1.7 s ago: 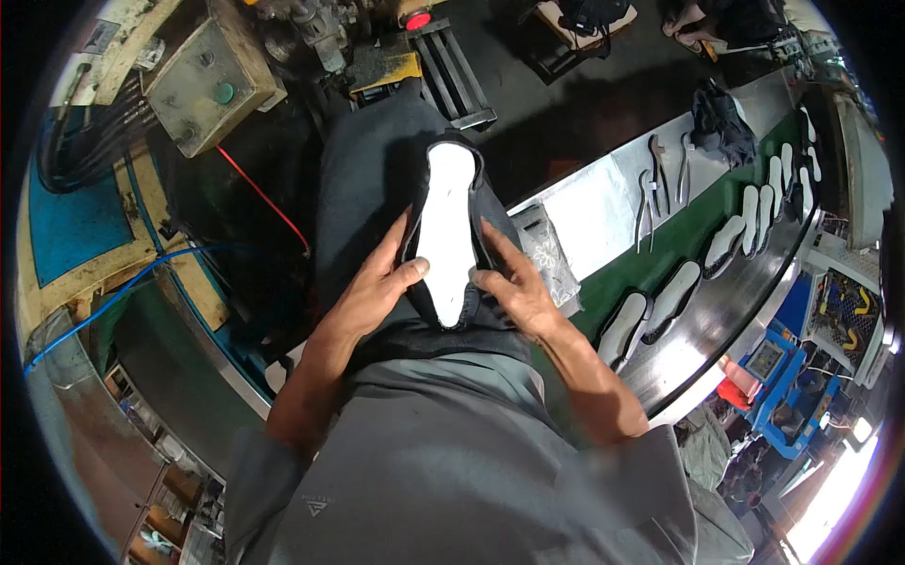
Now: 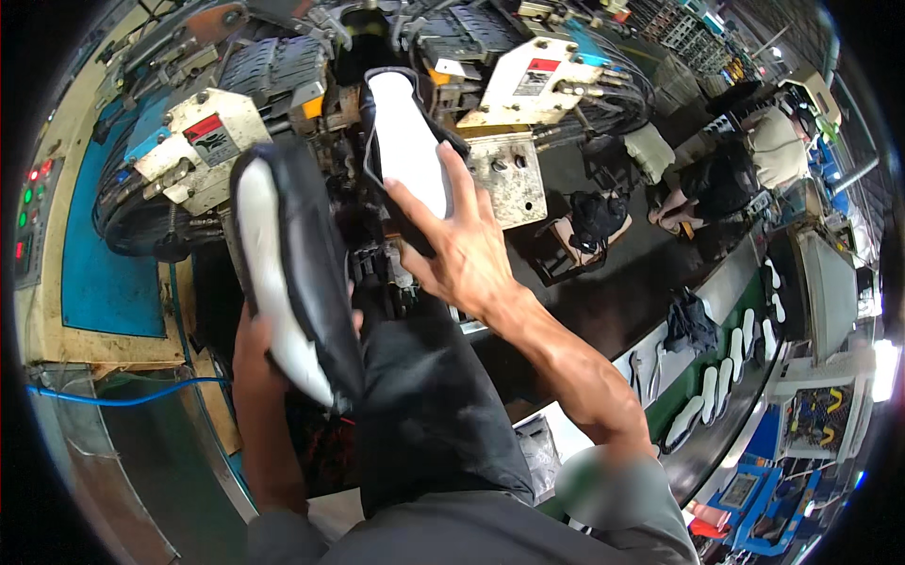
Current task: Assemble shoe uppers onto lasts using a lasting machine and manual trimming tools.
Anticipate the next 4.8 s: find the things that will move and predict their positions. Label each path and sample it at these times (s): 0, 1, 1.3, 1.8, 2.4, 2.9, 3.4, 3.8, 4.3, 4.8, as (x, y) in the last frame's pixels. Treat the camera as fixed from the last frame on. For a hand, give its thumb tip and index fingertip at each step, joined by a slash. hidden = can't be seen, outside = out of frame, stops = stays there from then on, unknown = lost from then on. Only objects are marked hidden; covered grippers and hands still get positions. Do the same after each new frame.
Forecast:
black shoe on last with white insole: (410, 155) (370, 106) (366, 74) (366, 62) hidden hidden hidden hidden hidden hidden
black shoe on last with white insole: (294, 275) (367, 379) (385, 365) (388, 357) (405, 368) (409, 393) (425, 404) (460, 399) (297, 444) hidden
left hand: (256, 300)/(306, 263) (327, 374)/(376, 366) (352, 355)/(388, 351) (357, 345)/(397, 343) (385, 374)/(383, 338) (389, 403)/(399, 368) (377, 422)/(438, 384) (436, 431)/(434, 376) (283, 456)/(287, 438) (176, 398)/(171, 387)
right hand: (412, 251)/(391, 185) (361, 175)/(351, 124) (352, 131)/(346, 82) (349, 115)/(345, 66) (425, 386)/(430, 345) (432, 435)/(450, 375) (446, 488)/(471, 415) (467, 446)/(494, 390) (474, 422)/(462, 405) (604, 453)/(613, 448)

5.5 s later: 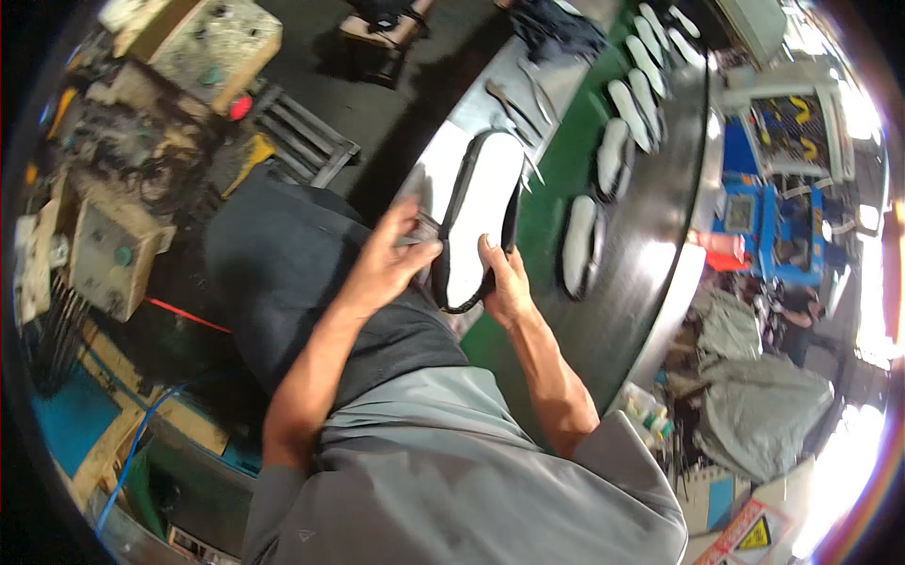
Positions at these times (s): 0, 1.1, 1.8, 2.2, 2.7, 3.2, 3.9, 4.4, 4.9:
black shoe on last with white insole: hidden (100, 145) (100, 145) (100, 145) (100, 145) (100, 145) (100, 145) (100, 145) (61, 227)
black shoe on last with white insole: (478, 219) (200, 322) (202, 289) (242, 280) (255, 276) (258, 295) (215, 280) (95, 196) hidden
left hand: (420, 244)/(406, 204) (232, 268)/(226, 237) (231, 272)/(230, 238) (257, 243)/(255, 223) (276, 242)/(267, 223) (312, 309)/(293, 276) (253, 215)/(254, 203) (82, 168)/(98, 159) unknown
right hand: (483, 241)/(477, 228) (260, 291)/(264, 214) (267, 275)/(249, 206) (277, 252)/(264, 207) (289, 235)/(282, 198) (352, 291)/(348, 246) (363, 324)/(316, 299) (331, 268)/(282, 225) (113, 157)/(74, 140)

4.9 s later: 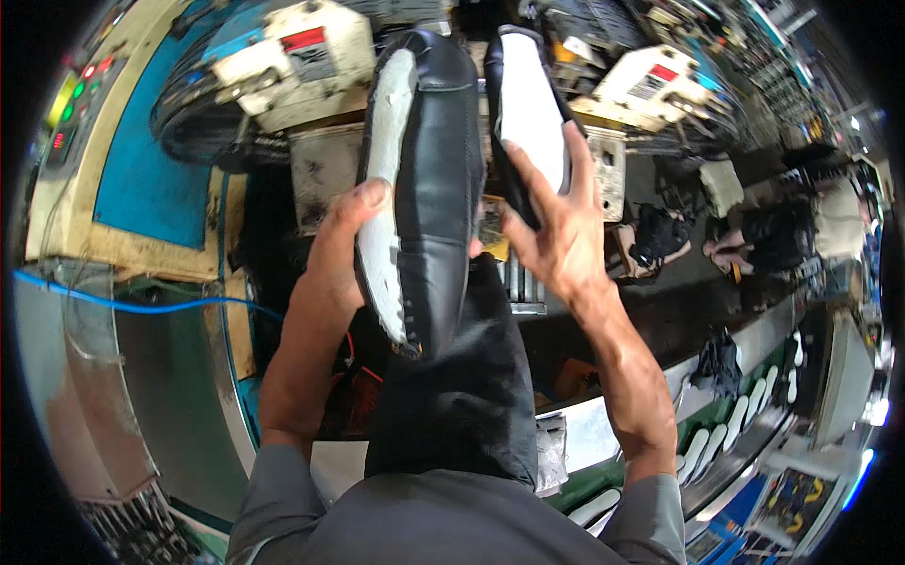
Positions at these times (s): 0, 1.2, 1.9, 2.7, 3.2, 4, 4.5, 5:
black shoe on last with white insole: (420, 191) (385, 321) (401, 287) (457, 327) (466, 349) (263, 380) hidden hidden
black shoe on last with white insole: (532, 120) (485, 75) (464, 27) hidden hidden (502, 214) stops
black shoe on last with white insole: (597, 506) (597, 506) (597, 506) (597, 506) (597, 506) (597, 506) (597, 506) (569, 520)
left hand: (365, 166)/(440, 167) (336, 302)/(407, 306) (363, 259)/(417, 269) (441, 317)/(442, 281) (462, 389)/(439, 324) (271, 385)/(240, 374) (215, 329)/(212, 312) (430, 344)/(431, 319)
right hand: (506, 217)/(507, 149) (458, 145)/(459, 90) (449, 64)/(456, 23) (486, 355)/(473, 321) (485, 381)/(482, 346) (543, 381)/(534, 368) (605, 441)/(609, 434) (556, 515)/(571, 523)

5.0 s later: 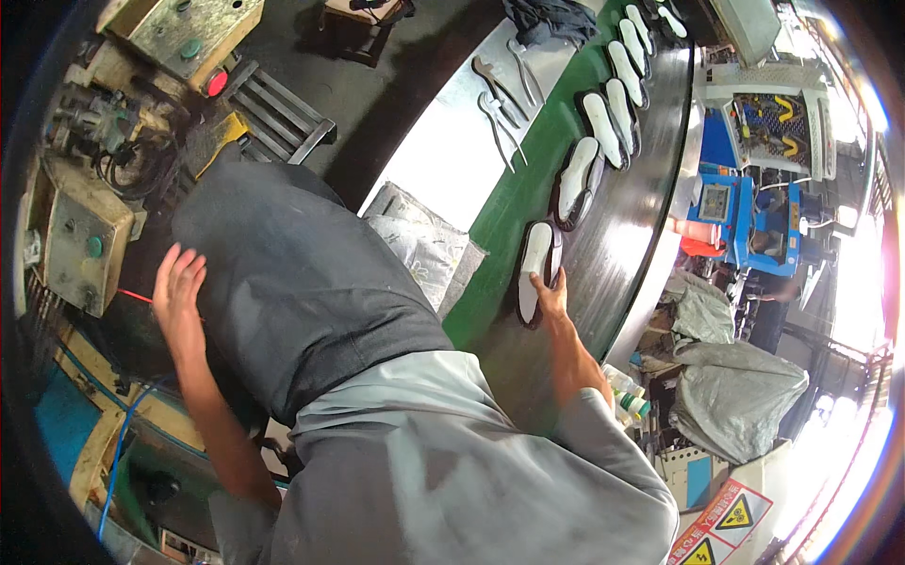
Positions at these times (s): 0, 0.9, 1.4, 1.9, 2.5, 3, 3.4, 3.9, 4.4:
black shoe on last with white insole: (537, 271) (180, 297) (206, 293) (205, 302) (220, 294) (239, 275) (241, 264) (238, 269) (139, 266)
left hand: (183, 273)/(178, 253) (244, 292)/(220, 251) (257, 324)/(230, 262) (200, 265)/(185, 234) (193, 274)/(189, 234) (221, 237)/(218, 213) (242, 234)/(231, 211) (289, 286)/(260, 255) (263, 262)/(261, 231)
right hand: (527, 275)/(555, 269) (250, 279)/(265, 212) (269, 291)/(282, 225) (221, 286)/(209, 212) (232, 261)/(215, 201) (244, 250)/(229, 197) (259, 222)/(251, 184) (314, 281)/(323, 218) (323, 292)/(270, 252)

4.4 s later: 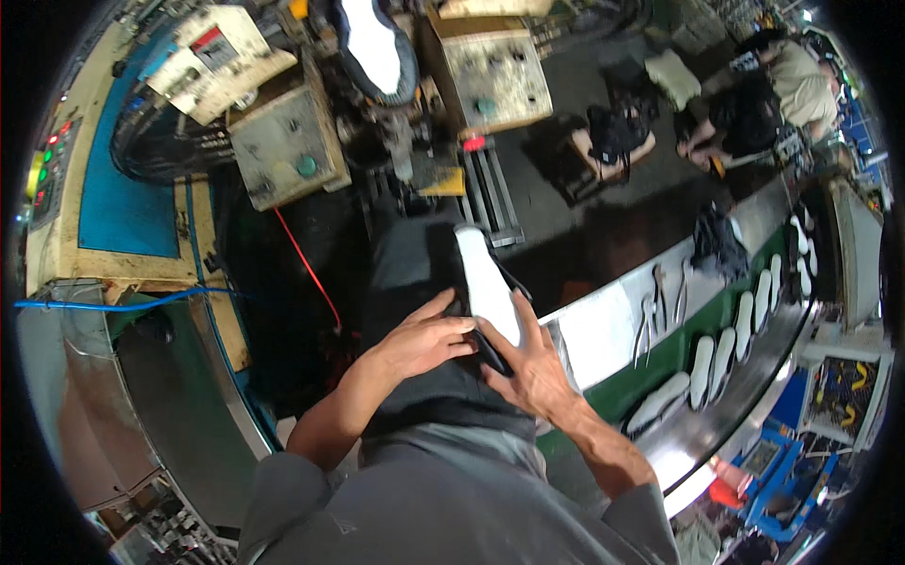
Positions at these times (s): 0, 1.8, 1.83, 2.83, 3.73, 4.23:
black shoe on last with white insole: (373, 47) (341, 252) (341, 250) (354, 222) (459, 329) (469, 333)
black shoe on last with white insole: (488, 294) outside outside hidden hidden hidden
left hand: (465, 319)/(466, 291) (300, 238)/(358, 240) (300, 235)/(358, 239) (323, 220)/(352, 208) (454, 322)/(449, 294) (471, 316)/(461, 301)
right hand: (489, 370)/(482, 320) (340, 31)/outside (340, 28)/outside (382, 241)/(393, 227) (614, 340)/(634, 336) (634, 348)/(640, 346)

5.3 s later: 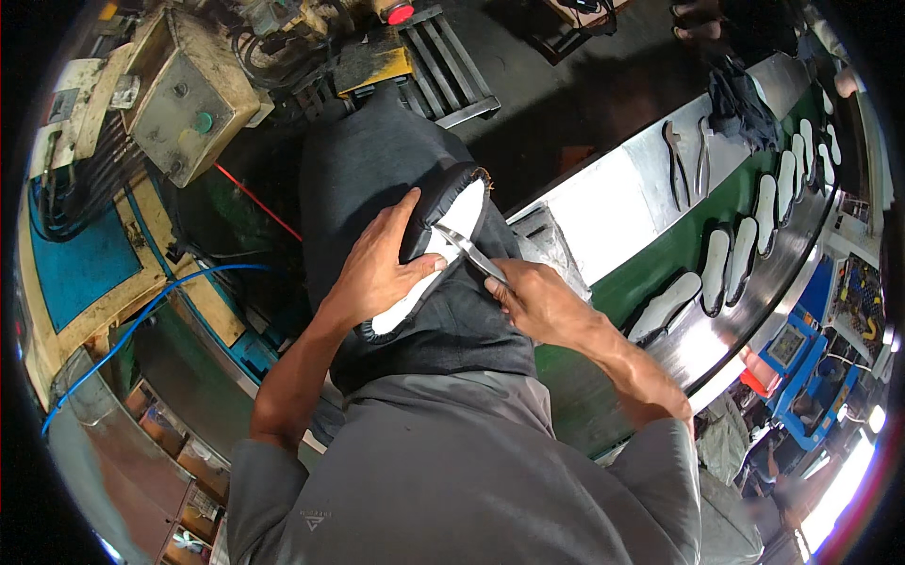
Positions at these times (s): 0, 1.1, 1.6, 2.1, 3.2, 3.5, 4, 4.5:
black shoe on last with white insole: (428, 251) (428, 252) (430, 258) (427, 263) (391, 221) (385, 236) (391, 235) (400, 232)
silver metal pliers: (474, 256) (472, 250) (495, 250) (459, 250) (447, 256) (448, 246) (418, 279) (436, 284)
left hand: (440, 265)/(414, 191) (438, 261)/(413, 191) (443, 223)/(420, 195) (444, 277)/(418, 203) (368, 246)/(360, 202) (398, 278)/(349, 220) (406, 294)/(355, 221) (411, 298)/(363, 220)
right hand: (488, 285)/(496, 287) (484, 281)/(495, 286) (520, 271)/(523, 254) (474, 277)/(488, 267) (419, 290)/(438, 303) (457, 275)/(471, 261) (452, 291)/(455, 271) (463, 289)/(460, 272)

